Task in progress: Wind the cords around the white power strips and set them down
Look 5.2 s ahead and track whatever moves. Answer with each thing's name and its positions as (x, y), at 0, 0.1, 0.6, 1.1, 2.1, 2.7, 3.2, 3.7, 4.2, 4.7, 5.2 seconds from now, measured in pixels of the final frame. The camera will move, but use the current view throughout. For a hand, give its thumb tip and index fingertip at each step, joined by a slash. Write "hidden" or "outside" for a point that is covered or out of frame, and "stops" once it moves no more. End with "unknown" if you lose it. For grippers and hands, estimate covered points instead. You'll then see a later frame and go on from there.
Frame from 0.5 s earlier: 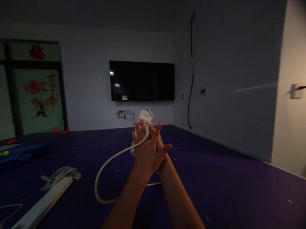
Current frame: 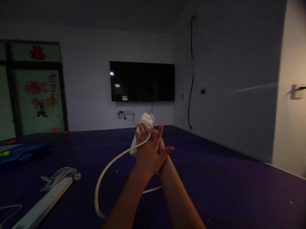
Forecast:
white Philips power strip with cord: (142, 134) (142, 135) (144, 136) (134, 137) (125, 130) (117, 127) (117, 132) (125, 134) (133, 137) stops
left hand: (172, 147)/(163, 127) (174, 148)/(163, 128) (142, 137)/(139, 130) (141, 136)/(140, 133) (131, 131)/(123, 124) (122, 131)/(113, 123) (122, 131)/(117, 128) (131, 135)/(126, 130) (138, 137)/(136, 134) stops
right hand: (152, 132)/(145, 126) (152, 134)/(146, 128) (145, 128)/(144, 127) (133, 135)/(136, 121) (135, 146)/(131, 132) (149, 143)/(146, 141) (133, 136)/(131, 138) (136, 131)/(133, 132) (146, 127)/(142, 127) (145, 127)/(147, 130) (145, 126)/(149, 132)

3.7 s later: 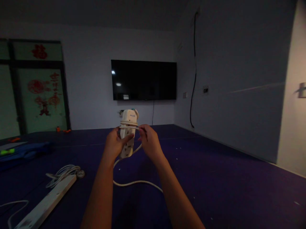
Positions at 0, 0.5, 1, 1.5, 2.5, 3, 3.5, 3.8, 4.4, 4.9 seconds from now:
white Philips power strip with cord: (128, 134) (136, 136) (138, 135) (138, 134) (140, 134) (142, 136) (144, 134) (143, 134) (143, 134) (146, 132)
left hand: (134, 134)/(129, 129) (141, 137)/(139, 133) (142, 136)/(140, 132) (142, 136)/(141, 131) (146, 136)/(143, 128) (148, 138)/(145, 132) unknown
right hand: (140, 130)/(136, 131) (150, 126)/(145, 127) (149, 126)/(150, 129) (148, 125)/(152, 131) (143, 126)/(141, 125) (144, 129)/(144, 126) (148, 126)/(146, 125) (146, 127)/(145, 125) (144, 128)/(145, 125) (147, 127)/(147, 126)

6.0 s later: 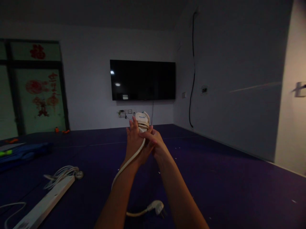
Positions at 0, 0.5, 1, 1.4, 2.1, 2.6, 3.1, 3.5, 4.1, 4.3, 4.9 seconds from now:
white Philips power strip with cord: (142, 132) (145, 134) (142, 134) (136, 135) (136, 132) (132, 131) (135, 131) (136, 131) (139, 130) (139, 130) (143, 131)
left hand: (159, 141)/(151, 126) (177, 157)/(169, 145) (138, 126)/(138, 129) (133, 122)/(141, 128) (132, 121)/(140, 126) (128, 122)/(135, 126) (131, 123)/(137, 125) (135, 124)/(137, 125) (139, 126)/(140, 122) (139, 128)/(127, 122) (130, 126)/(129, 114)
right hand: (139, 134)/(141, 129) (150, 129)/(150, 130) (145, 128)/(145, 125) (139, 128)/(138, 123) (145, 132)/(145, 118) (145, 130)/(145, 130) (145, 126)/(142, 126) (134, 134)/(137, 124) (137, 132)/(139, 126) (137, 133)/(140, 125) (143, 129)/(145, 126)

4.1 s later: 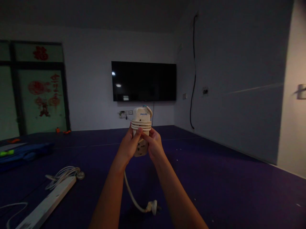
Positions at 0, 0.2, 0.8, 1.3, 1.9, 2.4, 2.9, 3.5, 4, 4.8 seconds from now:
white Philips power strip with cord: (141, 132) (141, 131) (145, 132) (146, 134) (143, 134) (140, 134) (142, 136) (138, 134) (121, 129) (137, 130)
left hand: (141, 127)/(141, 123) (141, 130)/(129, 123) (132, 127)/(131, 115) (142, 132)/(144, 118) (155, 138)/(157, 128) (152, 141)/(154, 148) (137, 127)/(134, 124) (136, 124)/(140, 127) (119, 121)/(120, 125) (134, 123)/(138, 126)

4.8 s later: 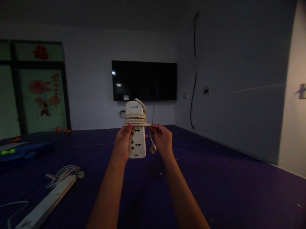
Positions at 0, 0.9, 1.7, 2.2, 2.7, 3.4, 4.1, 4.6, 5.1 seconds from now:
white Philips power strip with cord: (136, 130) (135, 133) (141, 134) (145, 131) (145, 133) (149, 131) (150, 132) (152, 130) (151, 129)
right hand: (151, 128)/(149, 129) (146, 133)/(142, 133) (140, 132)/(141, 131) (144, 134)/(144, 130) (143, 135)/(143, 131) (147, 130)/(147, 127) (147, 130)/(147, 130) (150, 128)/(150, 128) (148, 126)/(149, 127)

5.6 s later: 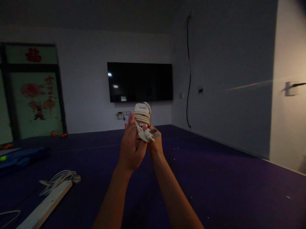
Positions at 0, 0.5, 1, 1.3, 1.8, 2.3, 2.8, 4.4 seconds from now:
white Philips power strip with cord: (142, 127) (141, 125) (142, 124) (144, 124) (145, 125) (143, 127) (145, 129) (189, 159)
left hand: (146, 136)/(147, 122) (142, 137)/(149, 122) (141, 135)/(145, 123) (141, 136)/(147, 130) (144, 130)/(135, 119) (145, 133)/(141, 130) (148, 134)/(146, 134) (98, 123)/(104, 126)
right hand: (143, 125)/(140, 123) (144, 132)/(138, 122) (146, 127)/(142, 119) (149, 125)/(145, 118) (155, 121)/(148, 121) (150, 122)/(145, 122) (151, 124)/(149, 124) (187, 161)/(186, 155)

